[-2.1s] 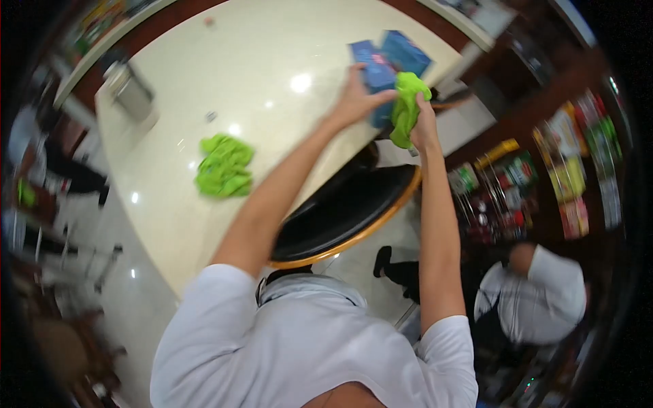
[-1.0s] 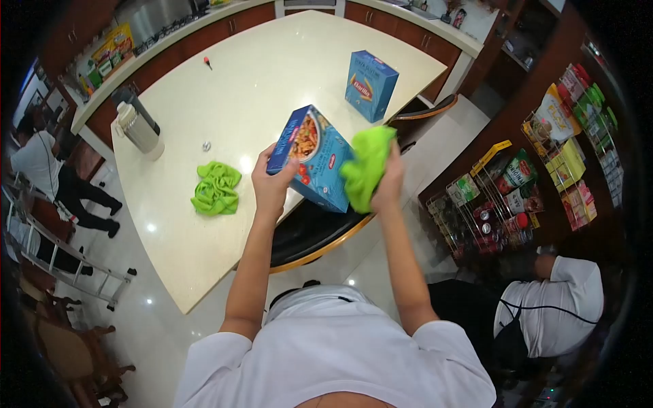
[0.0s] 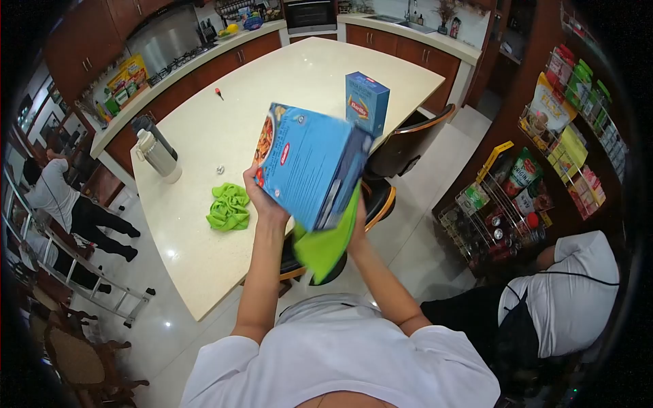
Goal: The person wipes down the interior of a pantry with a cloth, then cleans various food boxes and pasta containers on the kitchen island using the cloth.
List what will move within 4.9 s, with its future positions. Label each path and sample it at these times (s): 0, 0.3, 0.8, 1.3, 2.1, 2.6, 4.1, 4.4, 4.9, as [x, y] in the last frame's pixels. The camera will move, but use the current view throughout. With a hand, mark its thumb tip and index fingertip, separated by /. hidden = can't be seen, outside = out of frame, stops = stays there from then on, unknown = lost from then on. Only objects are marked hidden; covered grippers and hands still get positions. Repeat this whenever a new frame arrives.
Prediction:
green microfiber cloth: [326, 245] [341, 155] [336, 168] [306, 209] [338, 203] [355, 200] [469, 141] [445, 108] [428, 110]
blue Barilla pasta box: [309, 165] [320, 224] [313, 221] [302, 178] [276, 191] [279, 178] [401, 98] [414, 80] [401, 63]
left hand: [255, 162]/[279, 150] [280, 161]/[305, 154] [273, 156]/[296, 142] [283, 186]/[312, 186] [262, 170]/[294, 157] [277, 196]/[262, 173] [363, 126]/[354, 94] [365, 124]/[365, 119] [353, 149]/[353, 149]
right hand: [355, 180]/[336, 162] [348, 194]/[338, 156] [330, 219]/[333, 176] [283, 246]/[284, 206] [310, 213]/[303, 210] [326, 180]/[315, 179] [442, 116]/[453, 108] [418, 81]/[418, 83] [397, 95]/[406, 91]

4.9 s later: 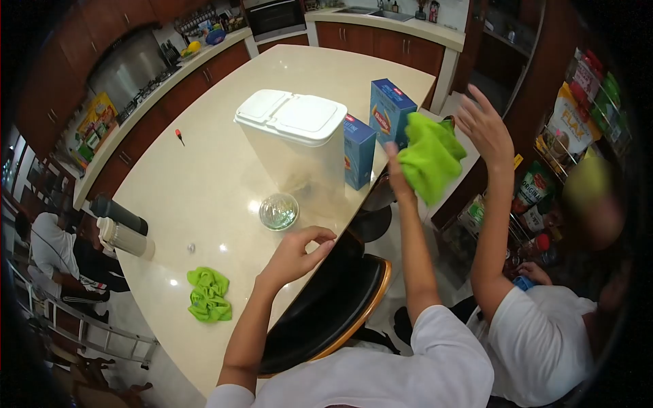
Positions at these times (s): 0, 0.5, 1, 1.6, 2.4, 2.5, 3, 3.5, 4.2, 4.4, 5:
green microfiber cloth: [431, 156] [434, 232] [358, 308] [433, 203] [443, 326] [538, 268] [523, 283] [457, 260] [444, 288] [424, 282] [333, 286]
blue Barilla pasta box: [358, 151] [394, 181] [408, 222] [383, 271] [440, 246] [447, 272] [425, 281] [410, 158] [362, 136] stops
instant noodle cup with foil lid: [279, 213] [279, 213] [279, 213] [279, 213] [279, 213] [279, 213] [279, 213] [279, 213] [279, 213] [279, 213] [280, 234]
left hand: [333, 244]/[333, 239] [359, 248]/[340, 205] [374, 259]/[366, 214] [369, 278]/[362, 238] [388, 262]/[431, 265] [395, 281]/[431, 270] [376, 304]/[390, 251] [403, 189]/[376, 159] [382, 224]/[373, 200] [290, 235]/[256, 205] [328, 273]/[306, 235]
right hand: [388, 140]/[398, 129] [394, 202]/[417, 182] [370, 294]/[386, 261] [419, 224]/[454, 171] [431, 310]/[461, 275] [490, 270]/[480, 231] [512, 313]/[516, 277] [472, 265]/[468, 245] [459, 292]/[458, 275] [439, 284]/[438, 264] [339, 276]/[341, 247]

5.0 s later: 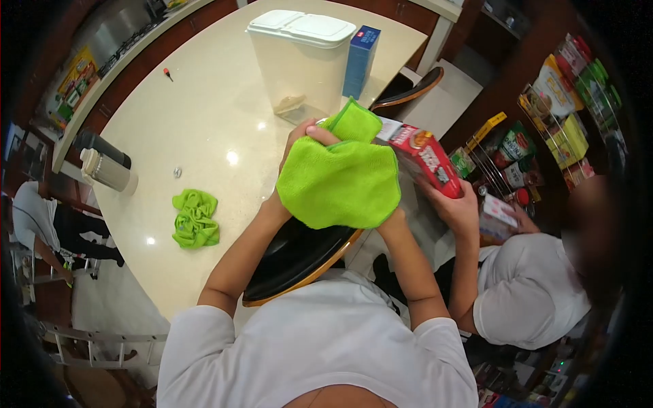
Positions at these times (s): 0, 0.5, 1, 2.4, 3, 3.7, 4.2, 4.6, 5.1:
green microfiber cloth: [339, 175] [326, 207] [292, 210] [396, 212] [483, 183] [332, 145] [258, 159] [276, 159] [339, 127]
instant noodle cup with foil lid: [286, 131] [301, 136] [213, 119] [311, 48] [353, 87] [346, 95] stops
Maya hotcake mix box: hidden hidden hidden [280, 100] [280, 100] [274, 103] [211, 120] [230, 136] [292, 116]
Maya hotcake mix box: hidden hidden hidden [275, 127] [275, 127] [269, 131] [195, 149] [211, 155] [211, 155]
red Hungry Jack box: [426, 160] [426, 160] [426, 160] [426, 160] [426, 160] [234, 160] [186, 175] stops
left hand: [333, 166]/[314, 122] [266, 139]/[307, 127] [162, 145]/[208, 107] [322, 52]/[294, 17] [363, 104]/[340, 82] [259, 122]/[260, 84] [215, 126]/[209, 100] [219, 122]/[203, 95] [252, 112]/[229, 74]
right hand: [346, 162]/[347, 136] [315, 184]/[321, 152] [303, 131]/[305, 103] [407, 150]/[429, 123] [506, 156]/[511, 154] [288, 148]/[297, 112] [219, 172]/[230, 147] [251, 138]/[234, 149] [340, 90]/[337, 88]

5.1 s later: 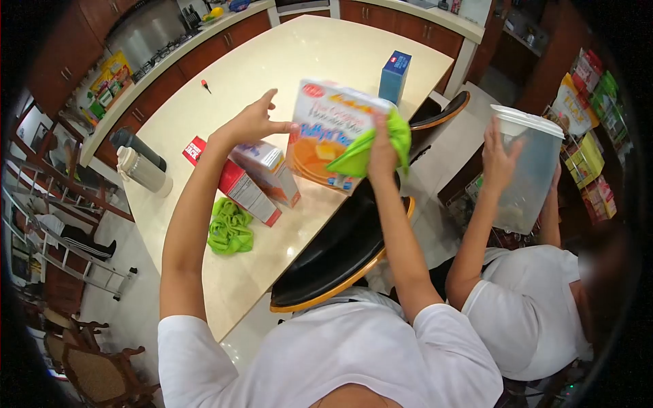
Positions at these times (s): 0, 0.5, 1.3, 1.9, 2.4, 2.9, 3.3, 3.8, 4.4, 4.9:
green microfiber cloth: [375, 148] [431, 152] [382, 170] [477, 196] [492, 194] [279, 183] [304, 176] [339, 227] [274, 260] [365, 268]
Maya hotcake mix box: [335, 136] [373, 117] [394, 115] [440, 162] [339, 120] [321, 108] stops
Maya hotcake mix box: [267, 171] [267, 171] [267, 171] [267, 171] [267, 171] [238, 146] [269, 166] [303, 176] [350, 182] [312, 193]
left hand: [297, 129]/[274, 92] [353, 110]/[360, 109] [351, 115]/[358, 116] [374, 135]/[400, 138] [337, 137]/[315, 130] [346, 216]/[341, 191] [316, 241]/[287, 211] [359, 250]/[346, 214] [337, 271]/[334, 231] [320, 282]/[340, 246]
right hand: [377, 114]/[374, 112] [336, 179]/[369, 124] [368, 182]/[378, 156] [448, 160]/[464, 145] [517, 202]/[511, 176] [284, 178]/[286, 144] [306, 171]/[313, 148] [334, 226]/[334, 180] [280, 284]/[243, 233] [360, 275]/[373, 248]

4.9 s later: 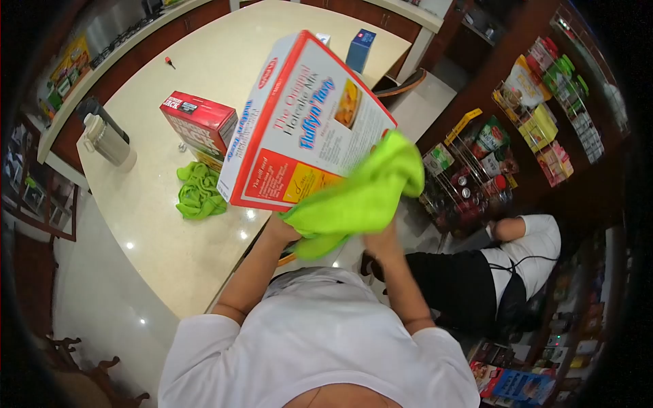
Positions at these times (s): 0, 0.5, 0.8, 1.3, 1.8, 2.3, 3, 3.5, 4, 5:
green microfiber cloth: [357, 196] [402, 199] [409, 162] [423, 163] [372, 185] [406, 177] [389, 202] [342, 184] [187, 131] [229, 154]
Maya hotcake mix box: [304, 124] [374, 121] [350, 133] [373, 210] [337, 114] [354, 107] [281, 84] [284, 91] stops
red Hungry Jack box: [200, 126] [200, 126] [200, 126] [200, 126] [200, 126] [200, 126] [200, 126] [200, 126] [185, 117] [210, 102]
left hand: [314, 215]/[326, 183] [368, 223]/[364, 182] [381, 214]/[373, 179] [377, 218]/[381, 177] [339, 178]/[330, 153] [347, 155]/[333, 119] [310, 97]/[266, 90] [331, 180]/[328, 174] [158, 117]/[178, 109] [167, 128]/[170, 122]
right hand: [353, 203]/[362, 175] [397, 211]/[399, 165] [389, 212]/[403, 166] [427, 166]/[430, 131] [370, 205]/[375, 173] [417, 153]/[389, 143] [400, 182]/[384, 176] [338, 197]/[335, 179] [204, 141]/[199, 112] [224, 186]/[209, 154]

